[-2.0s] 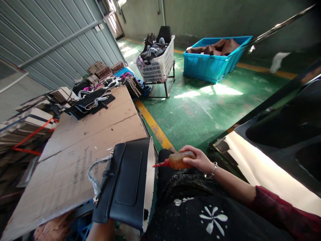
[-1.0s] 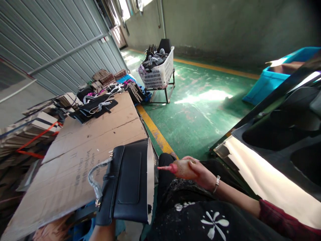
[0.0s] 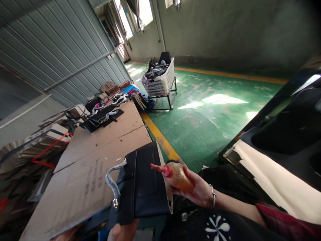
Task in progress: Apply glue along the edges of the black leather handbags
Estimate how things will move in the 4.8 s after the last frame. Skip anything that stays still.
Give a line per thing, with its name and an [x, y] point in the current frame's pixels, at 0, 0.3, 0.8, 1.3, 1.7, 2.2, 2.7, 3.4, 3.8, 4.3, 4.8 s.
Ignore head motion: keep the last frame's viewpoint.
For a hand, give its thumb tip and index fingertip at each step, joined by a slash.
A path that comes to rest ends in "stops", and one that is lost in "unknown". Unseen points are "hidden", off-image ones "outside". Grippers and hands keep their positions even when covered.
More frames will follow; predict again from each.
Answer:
glue bottle with red nozzle: [177, 176] [185, 168] [189, 161] [191, 167] [191, 167] [189, 160] [195, 179] [194, 172] [197, 186] [196, 179] [197, 172]
black leather handbag: [143, 184] [140, 172] [140, 172] [141, 171] [140, 172] [140, 171] [140, 170] [141, 170] [143, 169] [143, 169] [140, 158]
left hand: [120, 220]/[123, 193] [133, 194]/[130, 182] [132, 190]/[132, 180] [131, 189]/[132, 180] [130, 189]/[131, 180] [129, 188]/[132, 179] [130, 188]/[132, 178] [132, 186]/[131, 176] [133, 185]/[130, 175] [134, 185]/[130, 175] [131, 174]/[125, 165]
right hand: [182, 165]/[167, 169] [190, 158]/[177, 159] [193, 161]/[192, 155] [196, 168]/[193, 161] [196, 169]/[192, 161] [193, 161]/[191, 155] [199, 179]/[195, 172] [199, 174]/[195, 166] [202, 184]/[197, 177] [200, 178]/[198, 172] [200, 169]/[198, 164]

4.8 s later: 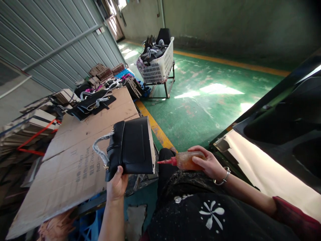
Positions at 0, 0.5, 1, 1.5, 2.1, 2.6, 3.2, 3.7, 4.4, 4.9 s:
glue bottle with red nozzle: [188, 161] [182, 161] [181, 158] [182, 159] [185, 157] [157, 158] [153, 160] [185, 150] [183, 153] [176, 152]
black leather handbag: [131, 147] [133, 146] [133, 146] [134, 147] [132, 146] [128, 149] [122, 153] [120, 141] [119, 152] [117, 154]
right hand: [191, 158]/[189, 153] [184, 158]/[182, 154] [183, 156]/[182, 151] [183, 157]/[182, 152] [191, 151]/[184, 151] [164, 152]/[158, 151] [160, 153]/[152, 153] [192, 144]/[183, 143] [187, 154]/[186, 147] [180, 155]/[178, 148]

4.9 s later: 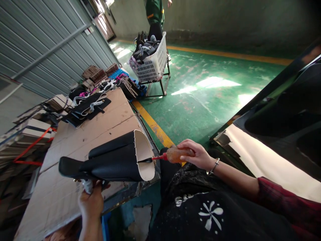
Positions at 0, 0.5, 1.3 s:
left hand: [102, 182]/[98, 179] [102, 182]/[99, 181] [102, 184]/[101, 190]

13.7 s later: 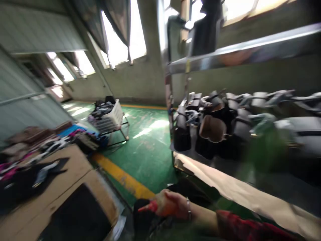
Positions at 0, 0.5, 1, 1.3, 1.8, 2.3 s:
glue bottle with red nozzle: [164, 205] [160, 207] [161, 207] [160, 204] [150, 181] [141, 179]
black leather handbag: [75, 218] [76, 238] [80, 227] [82, 222] [90, 233] [91, 233]
right hand: [166, 195]/[154, 207] [161, 196]/[153, 204] [163, 195]/[155, 202] [162, 194]/[158, 195] [151, 179]/[151, 174] [142, 178]/[143, 173]

